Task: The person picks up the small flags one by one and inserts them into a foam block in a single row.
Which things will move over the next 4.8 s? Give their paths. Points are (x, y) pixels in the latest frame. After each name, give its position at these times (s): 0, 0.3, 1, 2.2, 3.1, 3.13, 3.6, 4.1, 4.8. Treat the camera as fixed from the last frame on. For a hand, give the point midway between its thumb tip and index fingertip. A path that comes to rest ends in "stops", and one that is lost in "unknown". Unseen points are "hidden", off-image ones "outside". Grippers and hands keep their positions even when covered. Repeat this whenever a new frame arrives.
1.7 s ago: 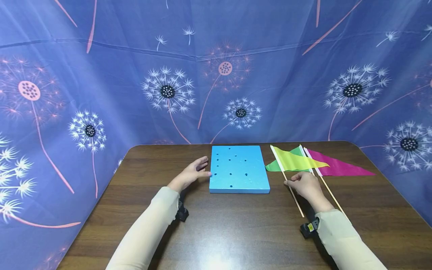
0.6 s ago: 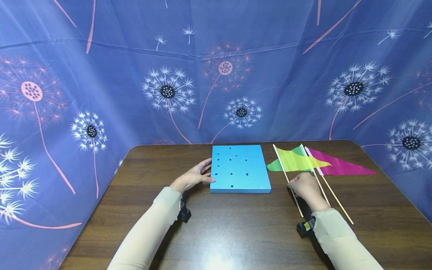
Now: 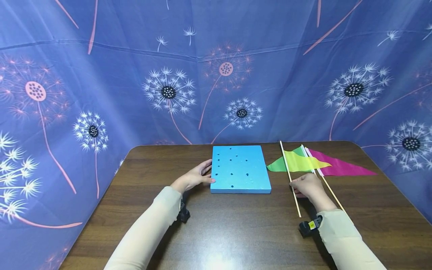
yellow pennant flag: (294, 162) (292, 160) (282, 146) (254, 124) (235, 114) (234, 114) (230, 112) (226, 107) (219, 115)
right hand: (298, 188) (298, 183) (292, 170) (274, 152) (254, 143) (253, 143) (246, 141) (239, 136) (228, 132)

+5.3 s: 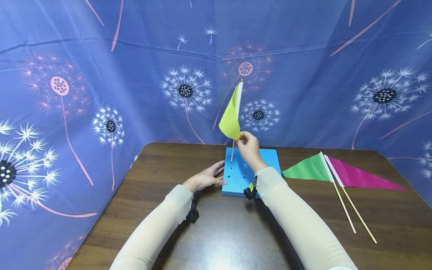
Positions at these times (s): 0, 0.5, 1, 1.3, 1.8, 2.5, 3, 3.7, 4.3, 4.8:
yellow pennant flag: (232, 121) (230, 124) (228, 124) (228, 123) (228, 122) (227, 121) (226, 112) stops
right hand: (239, 137) (237, 140) (236, 140) (236, 140) (237, 139) (237, 139) (240, 141) (248, 141) (266, 139) (285, 141)

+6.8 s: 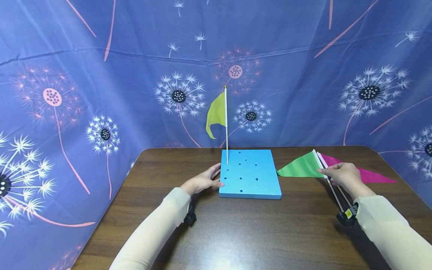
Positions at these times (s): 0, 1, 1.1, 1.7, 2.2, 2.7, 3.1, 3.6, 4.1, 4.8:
green pennant flag: (309, 168) (316, 168) (316, 168) (318, 166) (316, 162) (316, 155) (330, 141) (333, 129) (319, 123) (302, 125)
right hand: (331, 173) (338, 189) (338, 189) (341, 190) (331, 183) (323, 174) (321, 160) (317, 150) (309, 145) (293, 140)

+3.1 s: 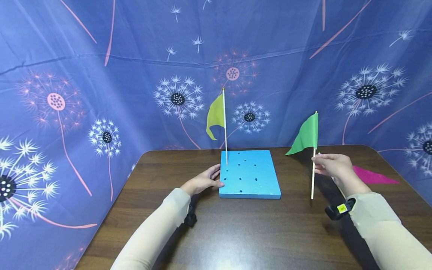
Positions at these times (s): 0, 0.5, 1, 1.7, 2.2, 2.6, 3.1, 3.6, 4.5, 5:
green pennant flag: (308, 137) (303, 127) (298, 123) (294, 125) (285, 112) (271, 111) (261, 111) (251, 115) (247, 119) (244, 120)
right hand: (319, 159) (314, 150) (306, 145) (291, 140) (277, 135) (268, 133) (256, 133) (249, 133) (243, 137) (243, 139)

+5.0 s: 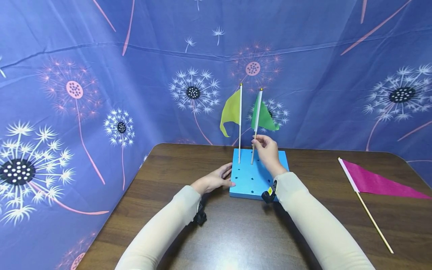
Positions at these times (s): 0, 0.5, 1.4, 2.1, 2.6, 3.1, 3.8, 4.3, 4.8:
right hand: (258, 138) (259, 138) (273, 141) (278, 141) (282, 144) (285, 147) (297, 153) (310, 158) (323, 164)

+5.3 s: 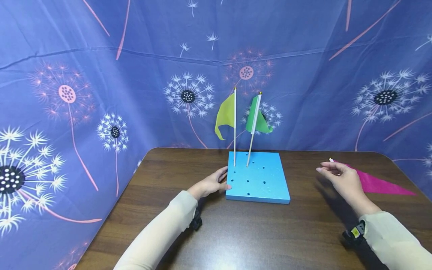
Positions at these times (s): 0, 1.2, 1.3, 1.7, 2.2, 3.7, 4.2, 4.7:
magenta pennant flag: (367, 182) (367, 182) (367, 182) (367, 182) (363, 182) (373, 187) (376, 185) hidden
right hand: (327, 168) (348, 181) (349, 183) (357, 187) (362, 195) (368, 211) (368, 208) unknown

